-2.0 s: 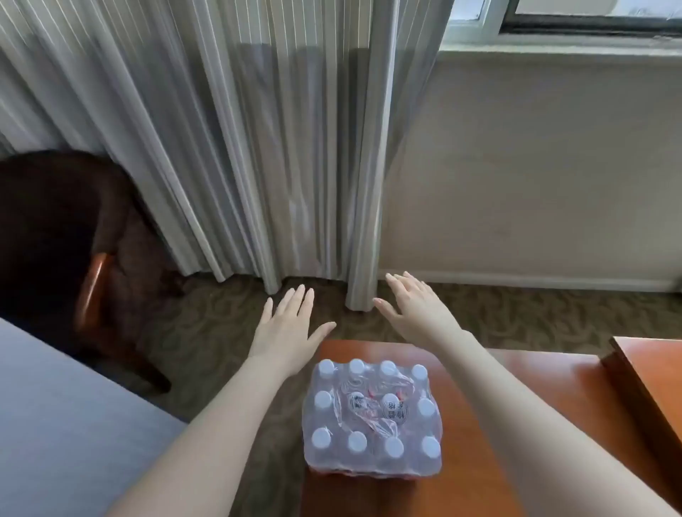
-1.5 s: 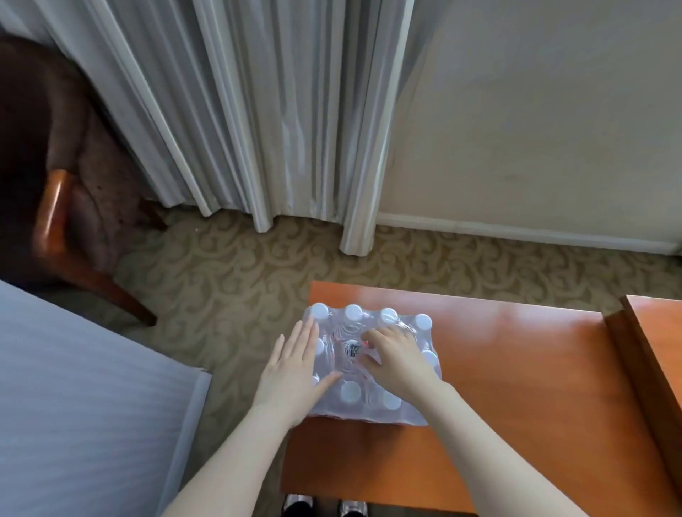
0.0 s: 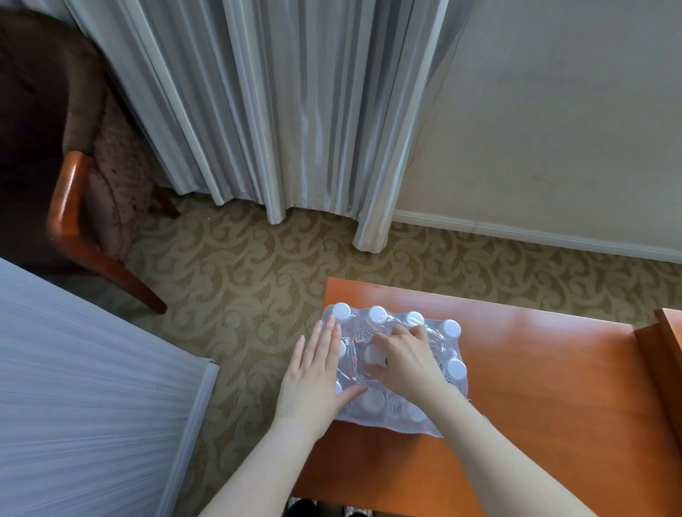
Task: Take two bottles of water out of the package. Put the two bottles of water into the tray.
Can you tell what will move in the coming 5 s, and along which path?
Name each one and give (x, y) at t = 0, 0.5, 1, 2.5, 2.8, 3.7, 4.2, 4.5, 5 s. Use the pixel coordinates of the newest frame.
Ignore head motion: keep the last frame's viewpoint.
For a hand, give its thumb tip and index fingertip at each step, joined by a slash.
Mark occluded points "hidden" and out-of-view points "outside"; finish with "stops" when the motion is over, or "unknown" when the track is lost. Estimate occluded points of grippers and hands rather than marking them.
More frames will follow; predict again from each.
clear water bottle with white cap: (371, 362) (398, 343) (426, 325) (344, 315) (369, 297) hidden hidden hidden hidden
clear water bottle with white cap: (416, 371) (416, 371) hidden (426, 346) (488, 330) hidden hidden hidden hidden
left hand: (367, 383)/(335, 322) (371, 381)/(336, 317) (450, 326)/(465, 316) (361, 258)/(359, 266) (396, 232)/(390, 243) unknown
right hand: (366, 361)/(376, 345) (403, 329)/(427, 327) (408, 310)/(454, 319) (426, 347)/(462, 344) (498, 271)/(493, 263) unknown

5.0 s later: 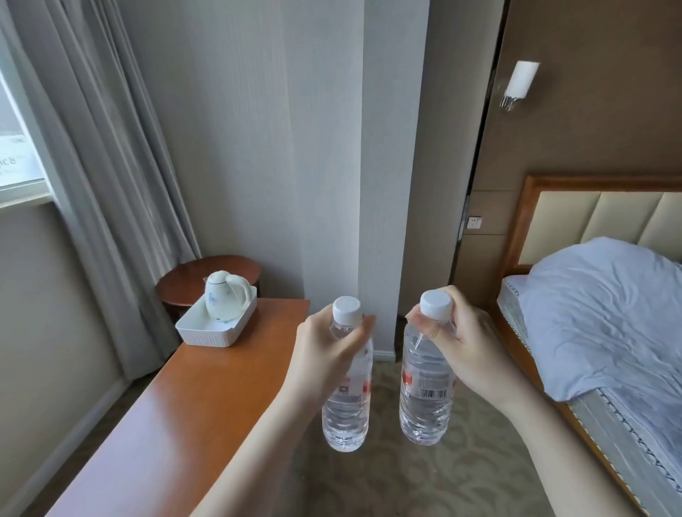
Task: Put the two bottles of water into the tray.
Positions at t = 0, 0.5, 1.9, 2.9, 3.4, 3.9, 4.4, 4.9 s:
clear water bottle with white cap: (347, 381) (335, 264) (258, 261) (261, 301) (261, 303) (260, 302) (217, 276) (192, 292)
clear water bottle with white cap: (428, 373) (376, 245) (271, 246) (265, 288) (264, 289) (262, 285) (223, 259) (200, 280)
left hand: (371, 315)/(355, 332) (343, 229)/(338, 241) (254, 254)/(250, 256) (266, 292)/(254, 297) (273, 298)/(259, 301) (265, 300)/(258, 298) (213, 273)/(204, 276) (183, 285)/(173, 291)
right hand: (415, 315)/(420, 310) (363, 220)/(367, 222) (263, 250)/(258, 253) (265, 293)/(258, 290) (272, 294)/(263, 288) (266, 287)/(262, 284) (213, 263)/(211, 261) (189, 285)/(186, 281)

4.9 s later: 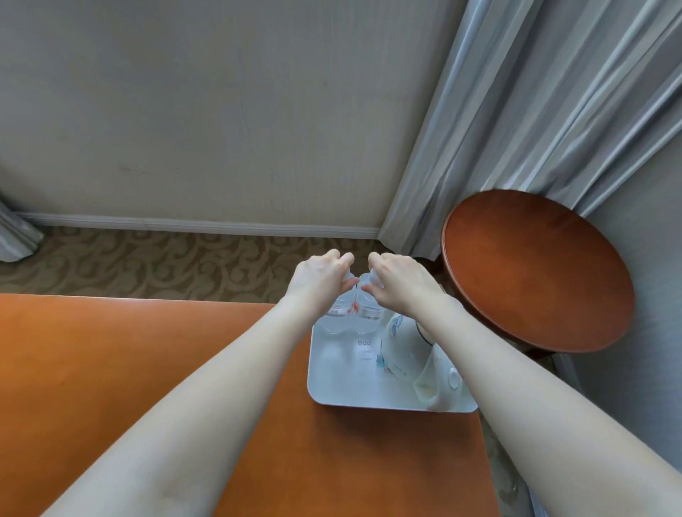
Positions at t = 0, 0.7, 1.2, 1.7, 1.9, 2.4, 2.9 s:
clear water bottle with white cap: (339, 302) (338, 304) (336, 305) (339, 309) (339, 310) (339, 309) (340, 319)
clear water bottle with white cap: (369, 303) (368, 304) (369, 305) (368, 305) (368, 307) (371, 307) (374, 316)
left hand: (357, 271)/(342, 260) (347, 290)/(348, 256) (353, 273)/(334, 265) (354, 271)/(335, 268) (354, 274)/(335, 270) (357, 282)/(330, 272) (357, 281)/(332, 231)
right hand: (363, 282)/(377, 269) (372, 293)/(367, 264) (366, 277)/(383, 271) (367, 272)/(384, 271) (366, 273)/(386, 272) (372, 277)/(387, 262) (387, 262)/(405, 234)

